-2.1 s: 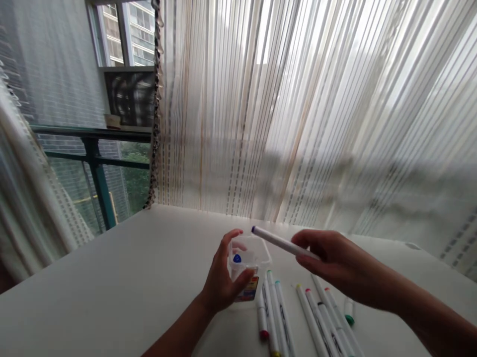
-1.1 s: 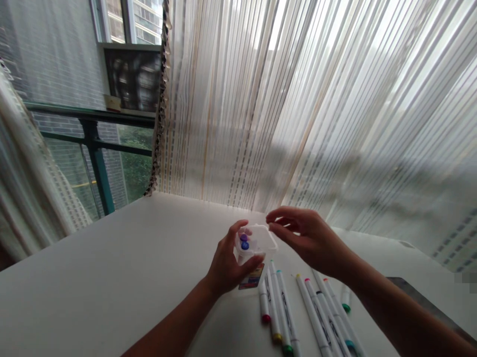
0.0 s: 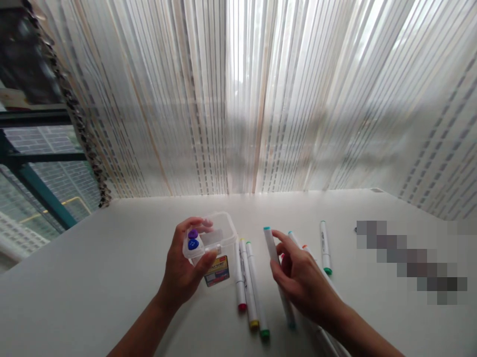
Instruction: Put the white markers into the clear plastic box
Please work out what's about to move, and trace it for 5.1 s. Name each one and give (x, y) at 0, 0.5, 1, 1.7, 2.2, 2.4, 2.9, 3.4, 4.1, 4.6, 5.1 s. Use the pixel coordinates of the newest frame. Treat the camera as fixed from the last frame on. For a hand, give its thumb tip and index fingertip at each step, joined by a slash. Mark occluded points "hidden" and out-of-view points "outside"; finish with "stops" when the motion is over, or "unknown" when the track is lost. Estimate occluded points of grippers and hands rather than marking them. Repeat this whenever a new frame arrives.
clear plastic box: (212, 248) (209, 251) (203, 264) (205, 258) (204, 259) (204, 259) (204, 256) (213, 251) stops
white marker with purple cap: (193, 235) (192, 234) hidden hidden hidden hidden (189, 226) (193, 227) stops
white marker with light blue cap: (279, 276) (246, 193) (184, 220) (191, 233) stops
left hand: (213, 247)/(201, 222) (214, 250)/(193, 211) (213, 248)/(188, 208) (215, 249)/(201, 230) (214, 248)/(197, 218) (215, 248)/(196, 217) (215, 248)/(198, 216) (215, 250)/(199, 220) stops
right hand: (273, 257)/(267, 232) (244, 184)/(258, 188) (185, 221)/(182, 226) (218, 236)/(217, 241) (206, 235)/(198, 244) (201, 227)/(196, 234) (197, 222)/(188, 228) (278, 264)/(280, 264) (266, 303)/(254, 304) (274, 306)/(254, 296) (277, 306)/(257, 299)

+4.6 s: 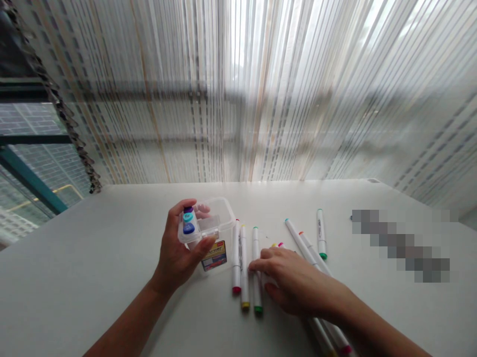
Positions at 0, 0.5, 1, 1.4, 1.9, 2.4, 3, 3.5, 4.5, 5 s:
clear plastic box: (209, 233) (209, 233) (209, 233) (209, 233) (209, 233) (209, 234) (206, 239) (199, 249) (210, 234) (209, 234)
white marker with light green cap: (257, 270) (261, 276) (262, 276) (258, 276) (261, 268) (281, 230) (206, 203) (204, 212) (201, 226) (202, 225)
white marker with teal cap: (303, 247) (303, 247) (303, 247) (303, 247) (303, 247) (303, 247) (303, 247) (303, 247) (307, 256) (306, 257)
right hand: (271, 287)/(250, 279) (273, 287)/(253, 281) (272, 285)/(264, 290) (268, 272)/(255, 280) (267, 267)/(251, 272) (274, 234)/(272, 235) (193, 192)/(197, 198) (192, 222)/(191, 237) (297, 233)/(296, 232) (294, 236)/(298, 244)

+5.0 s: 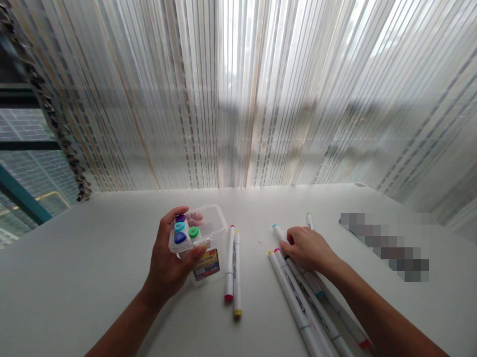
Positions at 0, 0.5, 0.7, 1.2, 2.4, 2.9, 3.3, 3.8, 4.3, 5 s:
clear plastic box: (200, 241) (200, 240) (201, 241) (200, 241) (200, 241) (200, 241) (199, 243) (194, 249) (193, 251) (200, 245)
white marker with teal cap: (297, 261) (293, 251) (290, 249) (290, 248) (288, 247) (285, 244) (285, 192) (169, 215) (174, 232) (184, 228)
right hand: (285, 241)/(289, 248) (280, 232)/(284, 239) (278, 233)/(272, 228) (282, 235)/(271, 208) (279, 238)/(271, 230) (277, 239)/(273, 238) (295, 182)/(316, 156) (181, 213)/(183, 216) (197, 229)/(187, 230) (237, 209)/(231, 213)

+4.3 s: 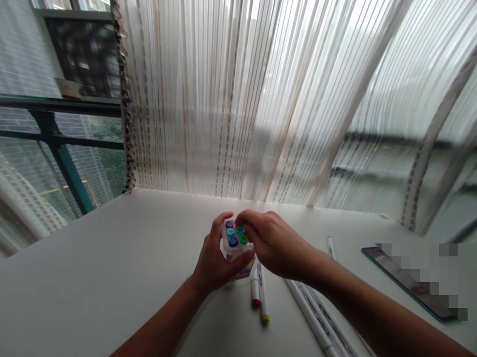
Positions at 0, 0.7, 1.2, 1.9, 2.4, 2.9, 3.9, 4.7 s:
white marker with dark green cap: (332, 248) (332, 248) (332, 248) (334, 261) (317, 231) (294, 246) (292, 259) (292, 259)
white marker with black cap: (336, 322) (336, 322) (336, 322) (336, 322) (336, 322) (336, 322) (336, 322) (324, 333)
right hand: (245, 233)/(236, 232) (282, 221)/(274, 224) (308, 251)/(303, 256) (332, 267)/(328, 258) (320, 235)/(316, 235) (301, 254)/(291, 245) (318, 269)/(321, 278) (310, 287)/(303, 277)

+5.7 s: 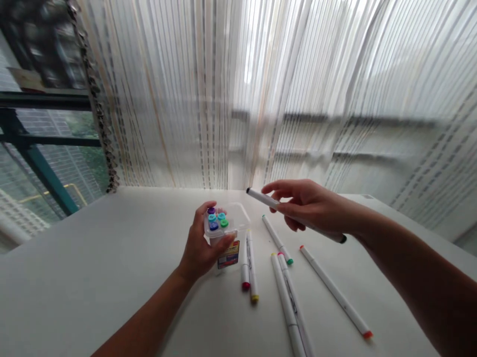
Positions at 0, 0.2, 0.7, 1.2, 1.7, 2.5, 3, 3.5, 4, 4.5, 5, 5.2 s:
white marker with dark green cap: (277, 240) (277, 240) (277, 240) (277, 240) (277, 240) (277, 240) (277, 240) (277, 240) (277, 240) (277, 240) (288, 237) (290, 237)
white marker with black cap: (296, 215) (242, 202) (219, 202) (214, 210) (215, 209) (217, 207) (217, 209) (222, 211) (226, 213) stops
white marker with orange cap: (335, 292) (335, 292) (335, 292) (335, 292) (335, 292) (335, 292) (335, 292) (335, 292) (311, 267) (308, 264) (315, 278) (315, 278)
right hand: (271, 206)/(259, 199) (252, 203)/(243, 205) (213, 196)/(211, 186) (212, 204)/(214, 201) (221, 212)/(213, 212) (226, 211)/(218, 216) (232, 218)/(221, 220) (288, 241)/(294, 250) (299, 234)/(303, 239) (300, 231)/(304, 237) (287, 241)/(291, 243) (291, 241)/(296, 246)

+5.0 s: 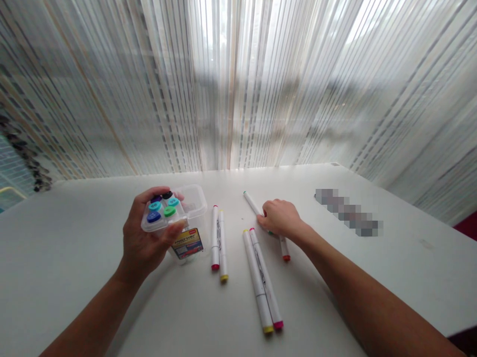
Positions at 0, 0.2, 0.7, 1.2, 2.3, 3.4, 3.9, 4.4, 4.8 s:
white marker with dark green cap: (257, 211) (259, 211) (252, 203) (252, 203) (252, 203) (252, 203) (252, 203) (255, 200) (251, 198)
white marker with pink cap: (265, 278) (265, 278) (263, 253) (262, 246) (252, 214) (252, 214) (252, 214) (264, 232) (263, 224)
white marker with yellow cap: (256, 281) (256, 281) (256, 281) (256, 281) (256, 267) (254, 267) (254, 267) (265, 252) (267, 252)
white marker with pale yellow cap: (222, 246) (222, 246) (222, 246) (222, 246) (222, 246) (222, 246) (229, 242) (244, 233) (244, 233)
white marker with red cap: (215, 238) (215, 238) (215, 238) (215, 238) (215, 238) (215, 238) (214, 238) (235, 224) (235, 224)
right hand: (259, 215)/(264, 216) (262, 215)/(268, 218) (257, 222)/(261, 221) (258, 217)/(261, 217) (249, 224)/(255, 226) (224, 242)/(225, 239) (222, 244)/(210, 242) (261, 212)/(265, 219) (260, 217)/(267, 222)

